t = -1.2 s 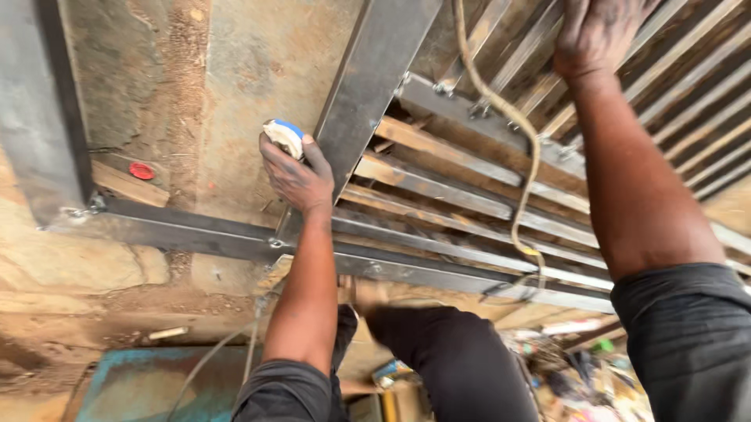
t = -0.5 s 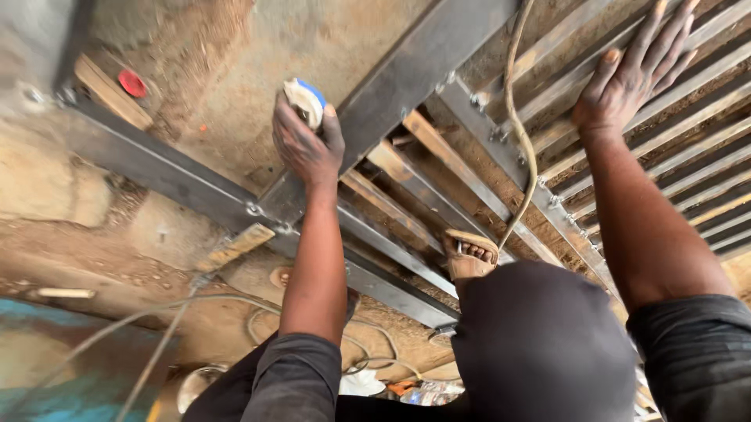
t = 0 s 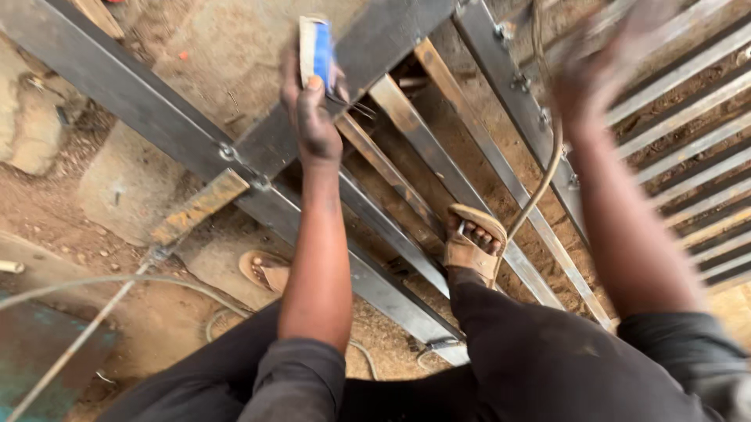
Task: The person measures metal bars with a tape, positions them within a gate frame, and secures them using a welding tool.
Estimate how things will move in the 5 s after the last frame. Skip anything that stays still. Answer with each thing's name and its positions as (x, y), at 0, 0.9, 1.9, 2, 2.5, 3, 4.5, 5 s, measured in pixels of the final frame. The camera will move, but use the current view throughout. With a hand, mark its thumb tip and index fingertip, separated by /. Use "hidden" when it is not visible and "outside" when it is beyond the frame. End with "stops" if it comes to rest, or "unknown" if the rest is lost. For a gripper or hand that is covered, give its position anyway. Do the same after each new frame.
blue and white tape measure: (316, 53) (358, 169) (347, 148) stops
narrow rusty metal bar: (501, 168) (501, 168) (483, 139) (482, 139) (477, 138) stops
left hand: (322, 82)/(312, 38) (372, 159)/(362, 158) (348, 131)/(349, 139) stops
right hand: (576, 26)/outside (486, 78)/(488, 72) (437, 149)/(466, 106) (434, 150)/(459, 114) (430, 150)/(456, 113) (434, 137)/(463, 100) (423, 136)/(448, 100) (423, 137)/(446, 104)

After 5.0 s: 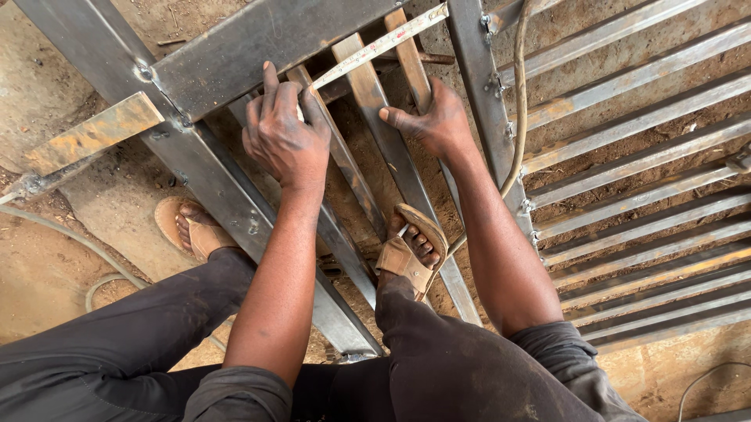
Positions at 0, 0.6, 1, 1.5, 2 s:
blue and white tape measure: (297, 110) (298, 109) (288, 109) (200, 150) (197, 162)
left hand: (304, 89)/(300, 94) (305, 88)/(299, 92) (302, 84)/(292, 88) (211, 121)/(178, 121) (404, 168)/(395, 162)

